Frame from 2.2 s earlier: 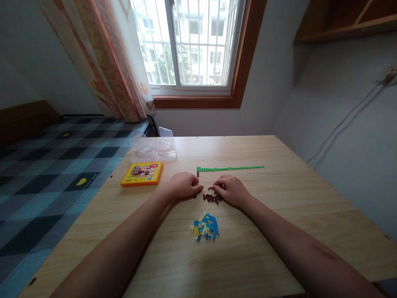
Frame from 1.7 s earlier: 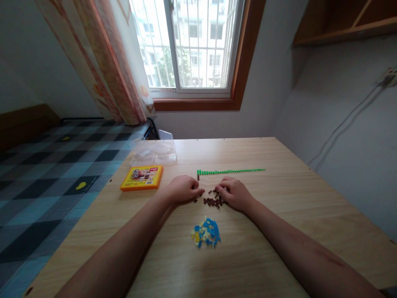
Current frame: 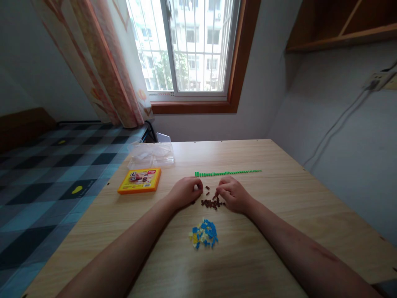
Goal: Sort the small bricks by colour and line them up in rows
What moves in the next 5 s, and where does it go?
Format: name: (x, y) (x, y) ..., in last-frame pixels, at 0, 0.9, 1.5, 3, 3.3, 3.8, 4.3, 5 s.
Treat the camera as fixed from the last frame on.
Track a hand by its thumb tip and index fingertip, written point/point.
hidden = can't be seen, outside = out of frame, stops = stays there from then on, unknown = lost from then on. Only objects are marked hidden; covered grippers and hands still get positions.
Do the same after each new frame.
left hand: (200, 191)/(201, 192) (201, 192)/(204, 194) (202, 194)/(210, 196) (196, 192)/(208, 188) (196, 191)/(208, 187) (197, 192)/(210, 187) (199, 191)/(209, 188) (198, 186)/(194, 193)
right hand: (216, 188)/(214, 198) (219, 184)/(215, 194) (219, 184)/(217, 197) (218, 183)/(210, 188) (218, 182)/(212, 187) (217, 183)/(212, 188) (217, 182)/(212, 187) (225, 173)/(218, 187)

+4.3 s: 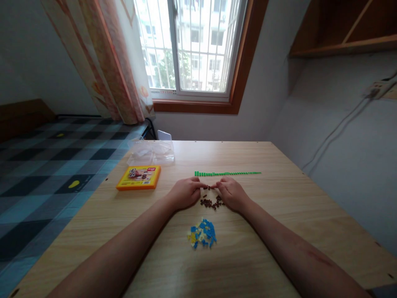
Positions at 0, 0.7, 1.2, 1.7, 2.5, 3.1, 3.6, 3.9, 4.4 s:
long brown brick: hidden (205, 186) (205, 186) (205, 186) (202, 185) (200, 185) (200, 182) stops
left hand: (198, 190)/(209, 187) (198, 185)/(193, 192) (186, 168)/(182, 180) (184, 167)/(182, 178) (180, 165)/(177, 176) (181, 165)/(180, 176) stops
right hand: (217, 182)/(211, 187) (225, 173)/(217, 187) (216, 175)/(222, 189) (211, 171)/(215, 185) (205, 183)/(207, 190) (202, 187)/(199, 189) (204, 184)/(199, 182) stops

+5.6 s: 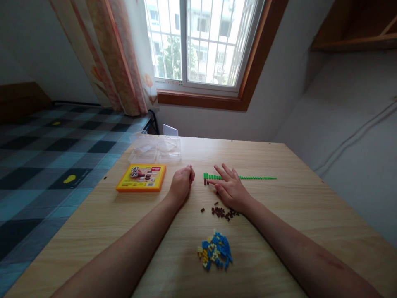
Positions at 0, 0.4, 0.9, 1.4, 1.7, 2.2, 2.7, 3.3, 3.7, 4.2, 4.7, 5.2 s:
brown brick: (218, 192) (218, 192) (213, 187) (211, 185) stops
brown brick: (221, 194) (221, 194) (221, 194) (221, 194) (221, 194) (221, 194) (221, 194) (221, 194) (221, 194) (221, 194) (221, 194) (215, 185)
right hand: (215, 186)/(207, 181) (225, 180)/(215, 184) (222, 183)/(213, 186) (220, 183)/(213, 184) (218, 185)/(212, 185) (220, 182)/(214, 182) (219, 184)/(213, 182) (216, 185)/(210, 181) (216, 186)/(210, 180) (216, 186)/(210, 180) (230, 184)/(226, 195) (219, 183)/(216, 186)

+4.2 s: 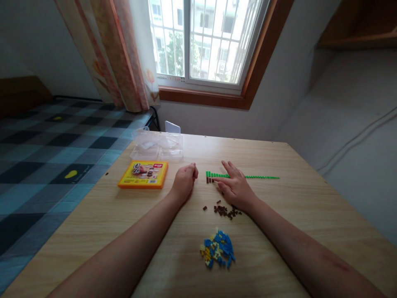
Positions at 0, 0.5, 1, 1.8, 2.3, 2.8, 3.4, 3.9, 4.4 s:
brown brick: (223, 192) (223, 192) (217, 183) stops
left hand: (195, 164)/(195, 177) (194, 164)/(194, 177) (195, 163)/(194, 177) (195, 164)/(195, 177) (196, 163)/(196, 176) (196, 163)/(197, 176) (196, 163)/(197, 176) (199, 165)/(196, 179) (207, 198)/(198, 196)
right hand: (219, 184)/(212, 178) (232, 182)/(228, 193) (222, 181)/(218, 184) (218, 183)/(216, 183) (218, 182)/(214, 183) (217, 182)/(214, 183) (217, 182)/(214, 183) (220, 182)/(218, 183) (220, 199)/(219, 199)

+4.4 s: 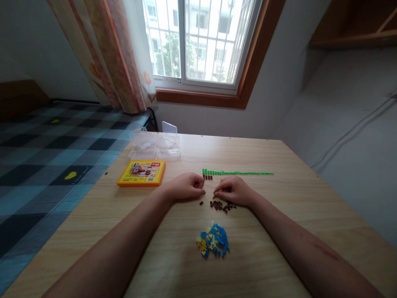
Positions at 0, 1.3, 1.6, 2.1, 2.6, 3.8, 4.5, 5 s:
short brown brick: (201, 203) (204, 198) hidden hidden hidden (210, 192) stops
left hand: (203, 194)/(194, 192) (205, 195)/(201, 196) (204, 196)/(200, 195) (210, 191)/(202, 195) (210, 192)/(202, 196) (207, 208)/(200, 199) (209, 196)/(200, 196) (210, 202)/(201, 196)
right hand: (215, 195)/(214, 195) (221, 187)/(217, 188) (221, 184)/(219, 186) (224, 186)/(218, 184) (222, 198)/(218, 207) (222, 198)/(221, 208) (224, 193)/(232, 201) (223, 199)/(216, 200)

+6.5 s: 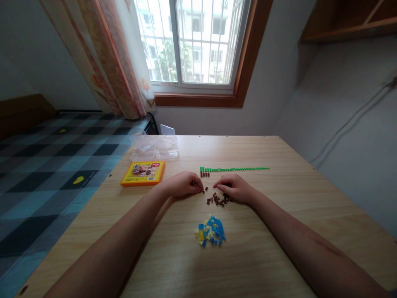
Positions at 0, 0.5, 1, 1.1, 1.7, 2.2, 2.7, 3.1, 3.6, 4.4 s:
short brown brick: (206, 189) (206, 189) (206, 189) (206, 189) (206, 189) (206, 189) (206, 189) (206, 189) (206, 188) (216, 179)
left hand: (199, 191)/(203, 192) (202, 188)/(204, 189) (207, 189)/(198, 189) (207, 190)/(198, 189) (207, 192)/(199, 189) (208, 188)/(198, 189) (205, 188)/(198, 189) (202, 190)/(200, 189) (203, 192)/(200, 189) (200, 189)/(204, 189)
right hand: (218, 187)/(214, 189) (219, 187)/(215, 188) (221, 192)/(216, 194) (223, 193)/(215, 196) (228, 187)/(218, 186) (230, 191)/(221, 189) (226, 187)/(221, 187) (221, 186)/(215, 187) (215, 190)/(207, 188) (218, 180)/(216, 181)

